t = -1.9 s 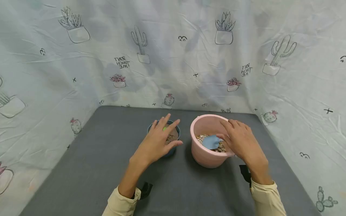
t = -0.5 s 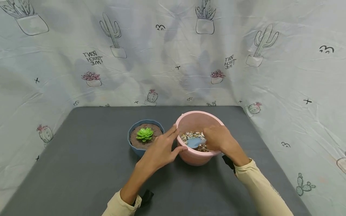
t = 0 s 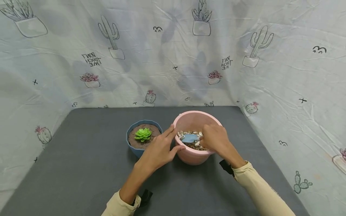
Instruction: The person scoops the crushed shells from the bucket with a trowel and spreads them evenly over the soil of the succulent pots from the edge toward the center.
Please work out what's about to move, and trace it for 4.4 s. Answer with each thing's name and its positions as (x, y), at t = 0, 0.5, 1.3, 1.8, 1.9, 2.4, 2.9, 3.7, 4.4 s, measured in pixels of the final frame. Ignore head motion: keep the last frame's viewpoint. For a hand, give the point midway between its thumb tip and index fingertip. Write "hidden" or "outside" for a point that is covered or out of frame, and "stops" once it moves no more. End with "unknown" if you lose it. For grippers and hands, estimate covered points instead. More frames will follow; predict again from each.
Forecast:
light blue trowel: (195, 139) (195, 136) (202, 127) (168, 129) (159, 132) (146, 136) (137, 132) (137, 129) (145, 128)
left hand: (179, 139) (179, 139) (179, 139) (136, 136) (130, 137) (128, 137) (130, 138) (130, 139) (133, 142)
right hand: (204, 141) (207, 140) (214, 131) (181, 135) (175, 137) (159, 140) (146, 133) (146, 129) (159, 130)

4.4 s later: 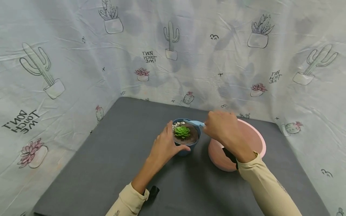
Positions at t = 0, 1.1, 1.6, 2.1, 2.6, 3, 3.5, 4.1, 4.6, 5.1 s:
light blue trowel: (199, 124) (246, 133) (244, 139) (238, 140) (238, 138) (240, 136) (244, 135) (225, 130) (201, 133) (190, 133)
left hand: (179, 135) (185, 138) (218, 139) (222, 141) (222, 141) (221, 142) (222, 142) (182, 132) (179, 136) (179, 137)
right hand: (210, 128) (259, 137) (253, 140) (244, 141) (248, 141) (251, 139) (257, 135) (237, 132) (214, 138) (198, 138)

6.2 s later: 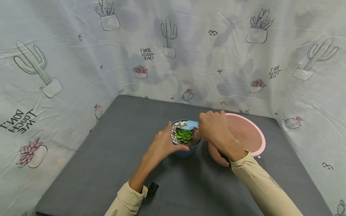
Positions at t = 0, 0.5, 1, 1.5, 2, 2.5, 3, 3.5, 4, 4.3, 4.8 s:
light blue trowel: (194, 125) (196, 127) (205, 124) (237, 129) (246, 131) (249, 133) (244, 135) (243, 136) (240, 139) stops
left hand: (178, 134) (178, 134) (177, 133) (180, 132) (182, 138) (188, 140) (224, 137) stops
right hand: (201, 130) (205, 132) (220, 131) (250, 138) (258, 134) (261, 136) (253, 130) (251, 131) (247, 138) stops

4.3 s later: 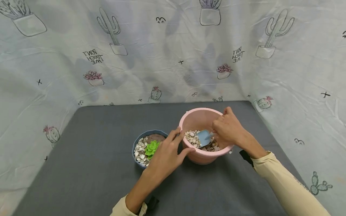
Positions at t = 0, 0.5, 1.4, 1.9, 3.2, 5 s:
light blue trowel: (208, 137) (206, 136) (209, 127) (211, 127) (155, 142) (158, 149)
blue pot with green succulent: (151, 149) (151, 149) (151, 149) (151, 149) (150, 154) (151, 158)
left hand: (187, 141) (187, 141) (187, 141) (181, 142) (139, 152) (144, 154)
right hand: (215, 133) (215, 134) (221, 124) (224, 125) (169, 145) (175, 155)

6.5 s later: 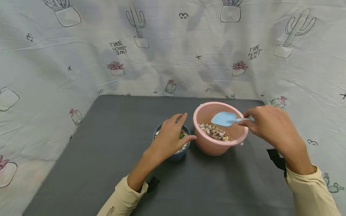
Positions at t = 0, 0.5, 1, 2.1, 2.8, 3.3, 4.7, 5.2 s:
light blue trowel: (234, 120) (224, 124) (220, 127) (217, 123) (224, 122) (195, 131) (183, 134) (186, 131)
left hand: (190, 127) (203, 134) (203, 133) (202, 133) (190, 127) (166, 139) stops
right hand: (237, 124) (232, 122) (223, 127) (224, 124) (237, 124) (206, 132) (194, 138) (199, 133)

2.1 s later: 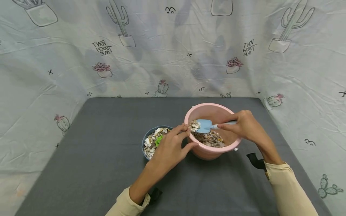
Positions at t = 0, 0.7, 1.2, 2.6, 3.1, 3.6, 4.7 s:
light blue trowel: (210, 127) (216, 126) (184, 138) (170, 142) (174, 139) (186, 133) (215, 125)
blue pot with green succulent: (159, 144) (159, 144) (160, 150) (160, 151) (160, 150) (159, 148) (159, 142)
left hand: (193, 139) (180, 133) (155, 146) (152, 149) (152, 147) (152, 144) (193, 137)
right hand: (217, 127) (230, 128) (196, 139) (182, 146) (187, 142) (208, 136) (224, 122)

